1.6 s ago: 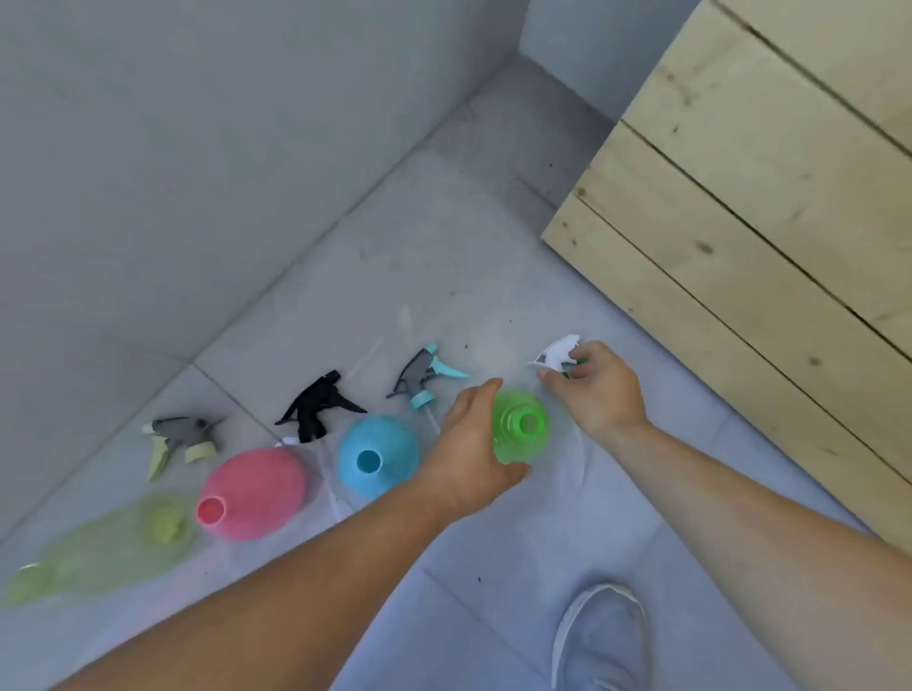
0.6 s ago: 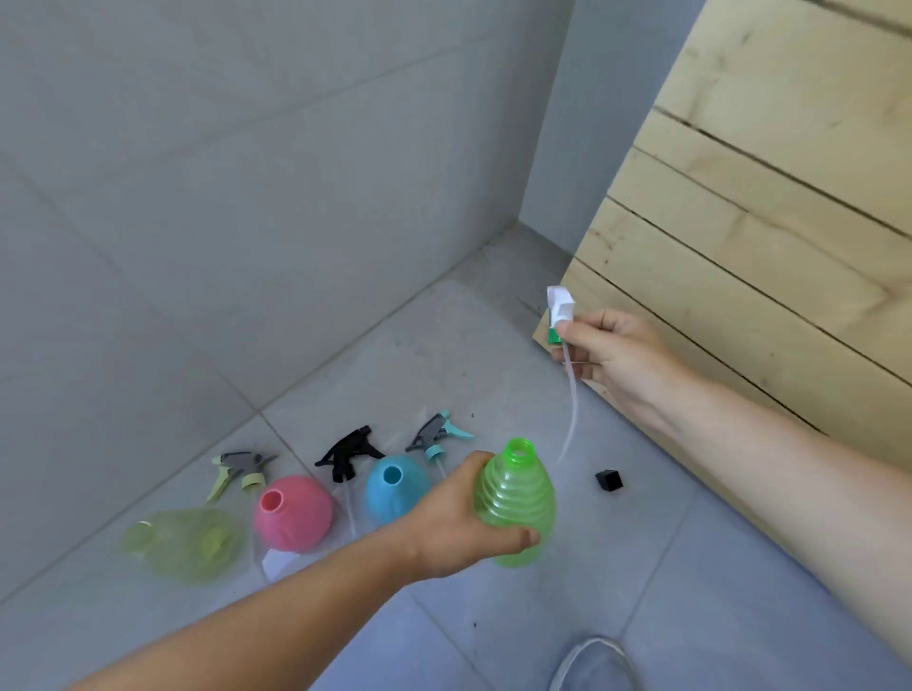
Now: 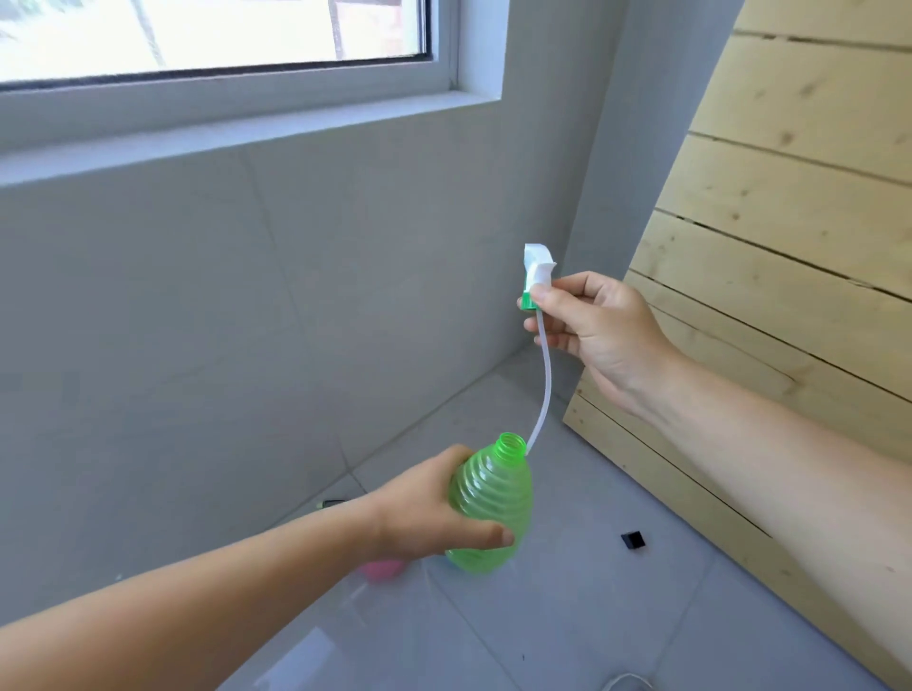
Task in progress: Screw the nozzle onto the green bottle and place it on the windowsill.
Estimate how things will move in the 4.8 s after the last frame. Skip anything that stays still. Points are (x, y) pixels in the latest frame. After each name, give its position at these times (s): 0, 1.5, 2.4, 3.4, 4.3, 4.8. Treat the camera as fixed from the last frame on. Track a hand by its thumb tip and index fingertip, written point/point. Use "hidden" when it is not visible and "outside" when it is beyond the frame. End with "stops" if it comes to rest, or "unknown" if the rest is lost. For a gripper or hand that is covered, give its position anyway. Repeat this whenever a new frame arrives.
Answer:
green ribbed bottle: (492, 504) (435, 466) (458, 471) (461, 471) (448, 487) (450, 482)
white and green spray nozzle: (537, 272) (426, 335) (432, 307) (457, 312) (447, 344) (455, 342)
left hand: (506, 538)/(491, 477) (473, 470)/(447, 435) (491, 463)/(487, 436) (493, 466)/(482, 432) (491, 486)/(463, 453) (491, 478)/(458, 453)
right hand: (533, 292)/(541, 298) (478, 373)/(443, 306) (483, 347)/(450, 337) (495, 359)/(464, 324) (447, 386)/(444, 373) (463, 389)/(438, 370)

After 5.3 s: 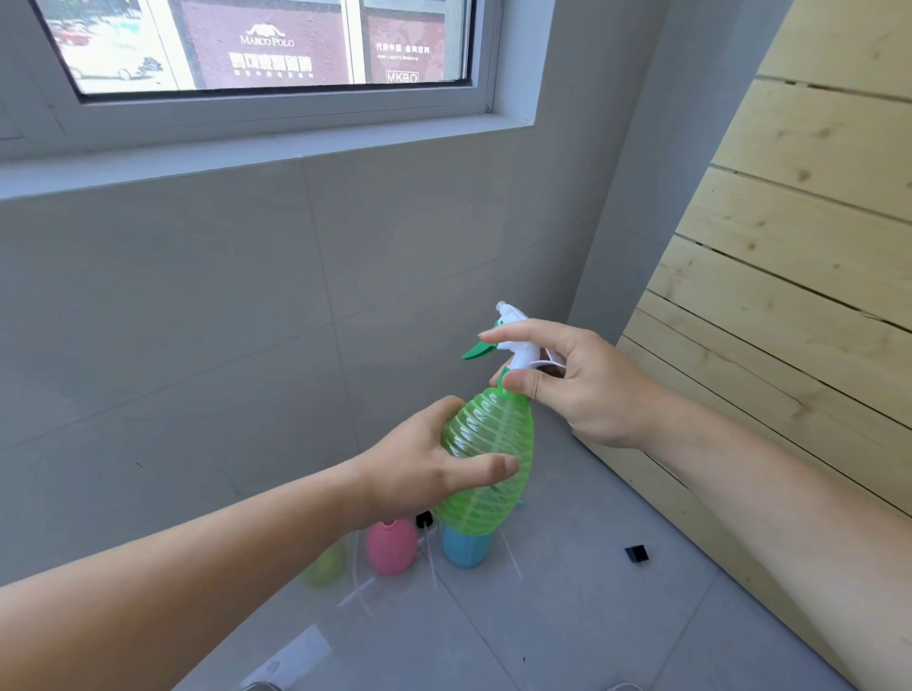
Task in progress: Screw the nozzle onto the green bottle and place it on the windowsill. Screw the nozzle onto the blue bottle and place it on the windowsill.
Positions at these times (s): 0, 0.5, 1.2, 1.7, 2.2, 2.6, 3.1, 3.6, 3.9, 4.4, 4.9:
green ribbed bottle: (487, 459) (465, 404) (454, 102) (453, 68) (445, 67) stops
white and green spray nozzle: (516, 332) (481, 289) outside outside outside outside stops
blue bottle: (465, 544) (465, 544) (465, 544) (465, 544) (465, 544) (465, 544) (465, 544) (472, 537) (475, 538) (475, 486) (457, 471)
gray and blue spray nozzle: hidden (494, 496) (494, 496) (494, 496) (494, 496) (494, 496) (494, 496) (490, 492) (494, 492) (516, 370) (528, 249)
left hand: (519, 464)/(484, 442) (500, 405)/(462, 363) (454, 124)/(440, 99) (453, 64)/(426, 61) (443, 58)/(408, 51) (468, 187)/(455, 175) (474, 546)/(450, 475) (478, 547)/(461, 503) (486, 547)/(468, 508) (484, 487)/(475, 450) (479, 480)/(468, 429)
right hand: (501, 376)/(477, 341) (511, 340)/(530, 257) (463, 143)/(469, 110) (457, 80)/(470, 63) (456, 96)/(480, 63) (506, 246)/(513, 239) (503, 479)/(513, 478) (480, 503)/(498, 503) (487, 502)/(497, 507) (514, 376)/(512, 380) (529, 260)/(519, 263)

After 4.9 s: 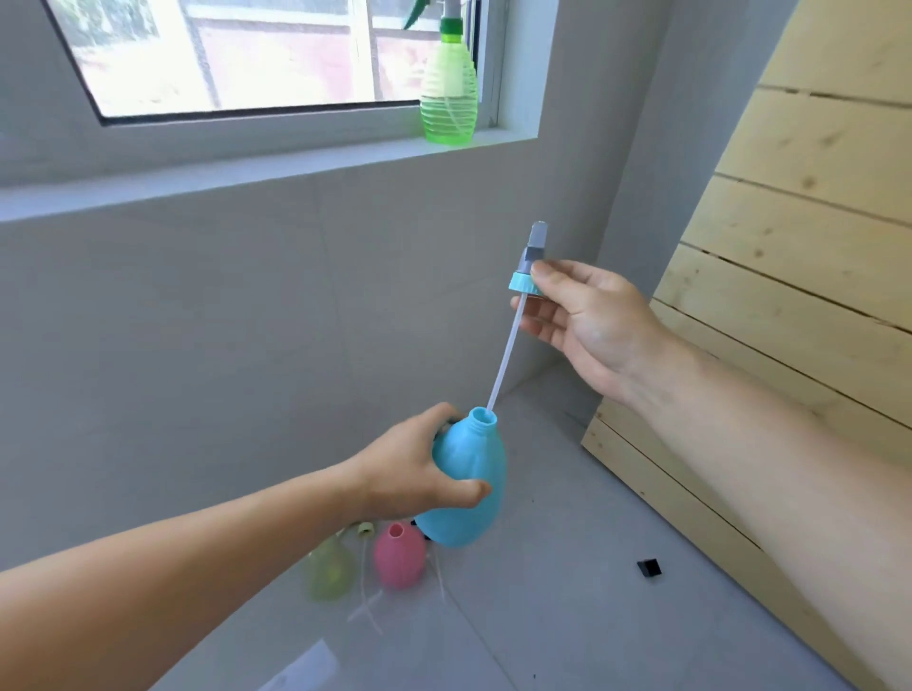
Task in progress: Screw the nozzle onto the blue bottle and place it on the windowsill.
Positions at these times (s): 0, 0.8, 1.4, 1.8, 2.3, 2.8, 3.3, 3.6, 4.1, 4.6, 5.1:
blue bottle: (463, 480) (464, 469) (456, 473) (459, 454) (447, 459) (442, 457) (445, 455) (440, 460) (448, 462) (458, 451) (466, 453)
gray and blue spray nozzle: (532, 258) (492, 341) (491, 352) (502, 345) (522, 375) (502, 363) (510, 370) (523, 397) (532, 411) (544, 405) (501, 306)
left hand: (485, 488)/(474, 437) (493, 446)/(484, 421) (499, 445)/(483, 414) (508, 436)/(469, 406) (494, 460)/(459, 415) (488, 462)/(455, 409) (487, 465)/(448, 415) (481, 474)/(445, 422) (488, 483)/(455, 424) (489, 493)/(464, 408) (471, 435)/(495, 417)
right hand: (532, 269)/(522, 272) (494, 370)/(484, 325) (489, 380)/(474, 351) (478, 371)/(487, 333) (503, 366)/(486, 351) (517, 350)/(491, 387) (519, 334)/(522, 343) (509, 370)/(516, 383) (506, 367)/(533, 419) (517, 366)/(538, 408) (499, 341)/(478, 325)

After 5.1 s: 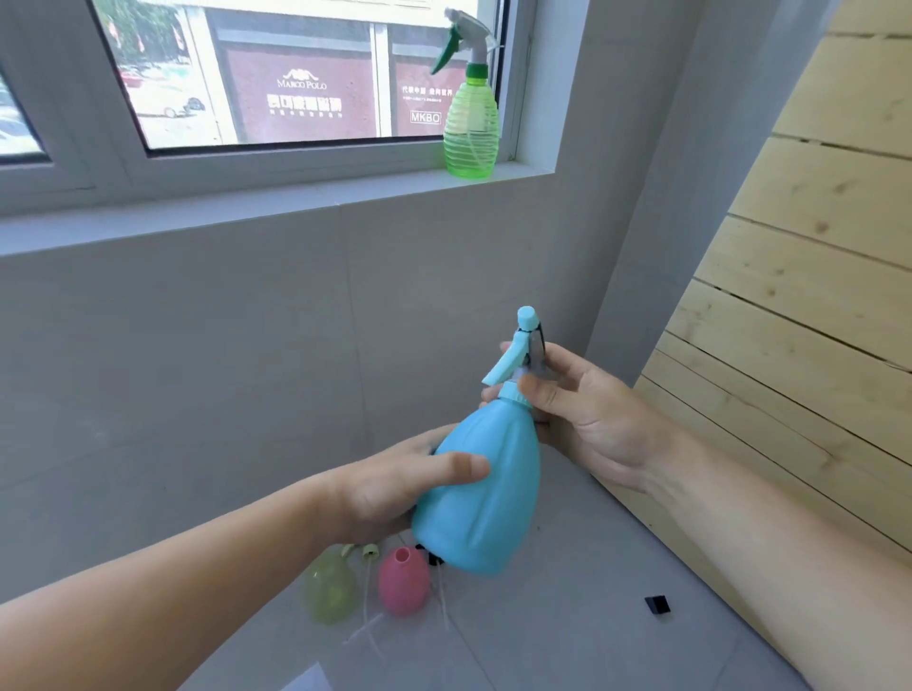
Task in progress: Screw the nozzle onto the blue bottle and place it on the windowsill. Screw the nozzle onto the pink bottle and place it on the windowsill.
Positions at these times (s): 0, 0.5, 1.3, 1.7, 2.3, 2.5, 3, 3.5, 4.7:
blue bottle: (482, 484) (484, 454) (418, 139) (403, 131) stops
gray and blue spray nozzle: (526, 349) (529, 321) outside (372, 15) (380, 30) stops
pink bottle: (403, 580) (403, 580) (403, 580) (403, 580) (403, 580) (403, 580) (409, 581) (413, 592) (455, 515)
black spray nozzle: (430, 556) (430, 556) (430, 556) (430, 556) (430, 556) (430, 556) (442, 544) (446, 545) (521, 349)
left hand: (490, 470)/(511, 449) (498, 451)/(489, 418) (412, 134)/(390, 111) (399, 134)/(387, 115) (421, 230)/(415, 230) (451, 411)/(436, 397) (425, 591)/(404, 545) (419, 590)/(401, 542) (472, 534)/(471, 474)
right hand: (519, 377)/(498, 358) (515, 357)/(502, 335) (418, 146)/(442, 111) (406, 149)/(426, 113) (478, 277)/(485, 267) (480, 408)/(482, 404) (440, 539)/(456, 540) (426, 542)/(450, 533) (529, 361)/(524, 333)

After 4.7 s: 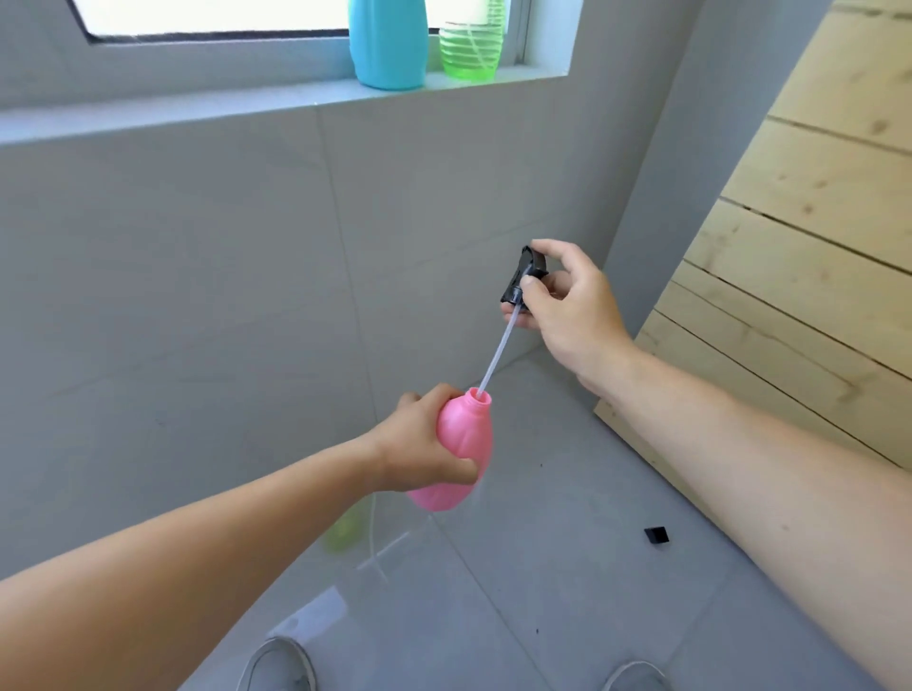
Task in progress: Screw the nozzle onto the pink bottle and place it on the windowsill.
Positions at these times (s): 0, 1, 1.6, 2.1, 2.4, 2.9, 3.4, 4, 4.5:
pink bottle: (456, 450) (441, 457) (454, 456) (464, 436) (484, 433) (487, 430) (467, 428) (456, 404) (381, 214)
black spray nozzle: (526, 278) (425, 276) (446, 296) (465, 276) (479, 277) (476, 276) (463, 268) (462, 245) outside
left hand: (471, 466)/(471, 407) (491, 444)/(486, 399) (475, 463)/(475, 423) (513, 444)/(489, 404) (489, 437)/(487, 409) (497, 425)/(489, 401) (491, 414)/(489, 392) (499, 395)/(455, 366) (367, 200)/(374, 155)
right hand: (533, 284)/(529, 253) (488, 347)/(462, 258) (494, 356)/(461, 310) (500, 342)/(478, 319) (500, 336)/(483, 312) (503, 335)/(488, 310) (500, 330)/(484, 312) (490, 311)/(481, 286) (395, 221)/(410, 152)

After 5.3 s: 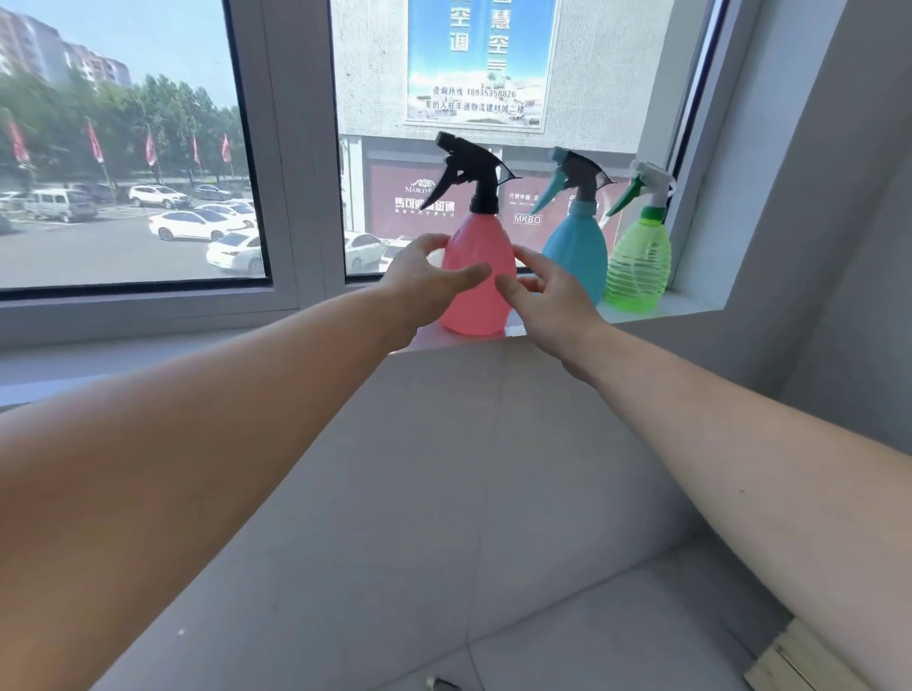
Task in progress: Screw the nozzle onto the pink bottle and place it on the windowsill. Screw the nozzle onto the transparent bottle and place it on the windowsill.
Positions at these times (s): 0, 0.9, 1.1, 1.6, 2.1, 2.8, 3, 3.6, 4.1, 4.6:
black spray nozzle: (469, 167) hidden hidden hidden hidden hidden (596, 280) stops
gray and pale green spray nozzle: (443, 684) (443, 684) (443, 684) outside (508, 650) (798, 502) (845, 497) (718, 600) (688, 628) (694, 610)
left hand: (494, 268)/(452, 242) outside/(440, 624) outside/(409, 675) outside outside outside outside outside outside outside
right hand: (499, 271)/(505, 241) (512, 641)/(519, 637) outside outside (510, 668)/(508, 657) (792, 534)/(782, 522) (834, 532)/(822, 513) (720, 640)/(692, 602) (699, 686)/(647, 629) (658, 657)/(653, 615)

